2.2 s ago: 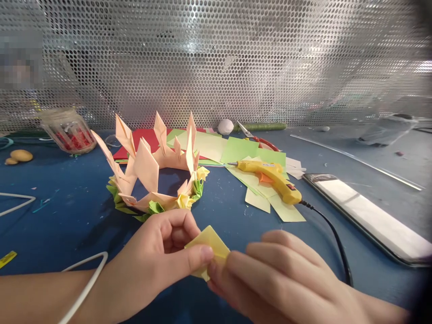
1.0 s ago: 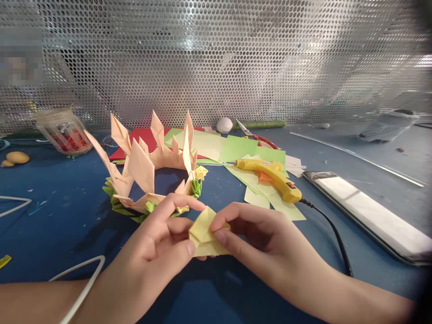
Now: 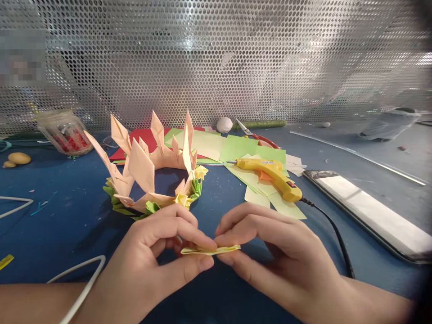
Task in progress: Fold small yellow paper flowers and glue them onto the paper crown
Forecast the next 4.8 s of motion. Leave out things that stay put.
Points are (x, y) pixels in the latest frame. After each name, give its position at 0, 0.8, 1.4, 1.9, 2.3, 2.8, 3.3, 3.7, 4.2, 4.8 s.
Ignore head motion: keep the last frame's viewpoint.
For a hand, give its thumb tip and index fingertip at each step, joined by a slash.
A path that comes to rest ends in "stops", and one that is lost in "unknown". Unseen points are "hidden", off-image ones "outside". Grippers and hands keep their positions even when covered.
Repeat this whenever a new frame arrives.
small yellow folded paper: (211, 249) (204, 264) (204, 265) (206, 280) (216, 271) (207, 251) (210, 246) (208, 238) (208, 239) (206, 233)
left hand: (214, 259)/(216, 257) (205, 228)/(207, 259) (211, 232)/(198, 261) (210, 245)/(201, 271) (222, 270)/(213, 279) (207, 229)/(201, 237) (207, 233)/(191, 238) (216, 248)/(206, 238) (216, 249)/(223, 251) (213, 231)/(219, 246)
right hand: (220, 248)/(220, 257) (221, 258)/(211, 273) (221, 259)/(211, 271) (211, 256)/(221, 246) (231, 270)/(221, 278) (239, 268)/(211, 282) (224, 268)/(206, 279) (220, 246)/(224, 263) (217, 248)/(221, 257) (217, 240)/(220, 250)

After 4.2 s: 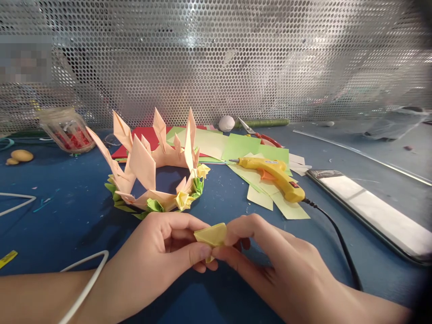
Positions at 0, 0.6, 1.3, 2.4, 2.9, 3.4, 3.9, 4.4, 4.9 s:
small yellow folded paper: (211, 238) (210, 231) (203, 236) (210, 253) (208, 249) (210, 244) (211, 240) (215, 235) (211, 235)
left hand: (220, 248)/(226, 249) (217, 229)/(222, 244) (212, 239)/(198, 247) (219, 261)/(212, 235) (222, 259)/(214, 241) (225, 265)/(231, 240) (217, 252)/(215, 225) (217, 255)/(209, 220) (221, 257)/(217, 254)
right hand: (220, 246)/(225, 256) (221, 239)/(224, 248) (217, 243)/(220, 249) (218, 261)/(223, 297) (226, 259)/(218, 278) (227, 253)/(227, 263) (224, 245)/(223, 244) (212, 245)/(220, 219) (206, 255)/(223, 255)

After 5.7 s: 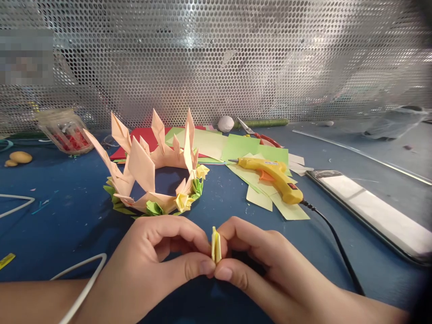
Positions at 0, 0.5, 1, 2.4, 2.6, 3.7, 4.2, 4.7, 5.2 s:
small yellow folded paper: (216, 246) (217, 249) (213, 247) (218, 242) (217, 251) (218, 250) (215, 262) (216, 256) (211, 255)
left hand: (219, 252)/(218, 253) (223, 260)/(222, 266) (208, 256)/(216, 260) (213, 271)/(222, 263) (212, 255)/(210, 261) (232, 258)/(230, 253) (238, 264)/(233, 266) (223, 259)/(216, 299) (206, 266)/(194, 291)
right hand: (206, 264)/(218, 272) (215, 262)/(218, 274) (217, 256)/(213, 269) (227, 256)/(236, 274) (230, 263)/(244, 283) (229, 259)/(243, 280) (233, 273)/(257, 295) (224, 265)/(242, 286) (208, 274)/(240, 288)

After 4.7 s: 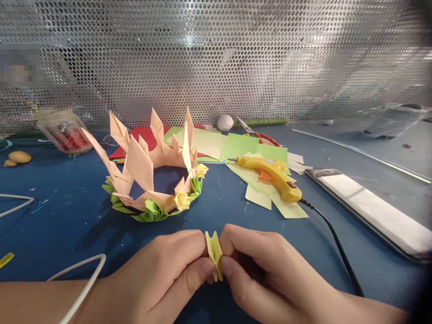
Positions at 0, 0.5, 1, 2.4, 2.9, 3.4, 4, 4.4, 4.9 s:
small yellow folded paper: (214, 254) (209, 253) (210, 260) (210, 246) (213, 250) (215, 249) (217, 244) (214, 235) (212, 238)
left hand: (221, 257)/(214, 297) (204, 264)/(193, 288) (200, 265)/(181, 289) (193, 240)/(218, 244) (196, 247)/(223, 253) (199, 250)/(214, 254) (196, 241)/(221, 240) (202, 236)/(211, 236) (215, 249)/(208, 236)
right hand: (223, 263)/(240, 283) (207, 272)/(237, 285) (210, 274)/(225, 294) (213, 229)/(208, 229) (207, 258)/(214, 250) (197, 272)/(214, 261) (199, 260)/(230, 258) (196, 264)/(216, 245) (214, 241)/(223, 227)

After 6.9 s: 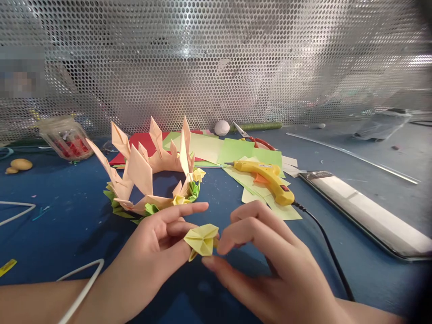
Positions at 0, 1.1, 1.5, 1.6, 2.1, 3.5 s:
left hand: (211, 242)/(211, 209) (207, 230)/(224, 228) (205, 231)/(219, 217) (204, 234)/(218, 217) (198, 244)/(214, 213) (212, 241)/(221, 260)
right hand: (216, 249)/(220, 256) (218, 237)/(199, 251) (211, 234)/(212, 238) (212, 234)/(210, 240) (209, 243)/(212, 260) (223, 243)/(214, 257)

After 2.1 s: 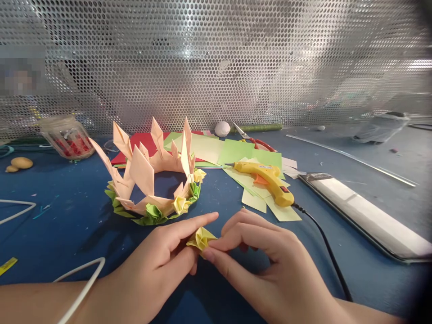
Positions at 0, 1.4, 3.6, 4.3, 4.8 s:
small yellow folded paper: (201, 240) (207, 245) (208, 287) (209, 256) (209, 269)
left hand: (199, 244)/(215, 214) (213, 240)/(221, 260) (228, 283)/outside (220, 262)/(208, 254) (226, 255)/(208, 271)
right hand: (209, 243)/(213, 259) (223, 243)/(215, 256) (218, 270)/(212, 289) (230, 261)/(221, 282) (226, 273)/(221, 291)

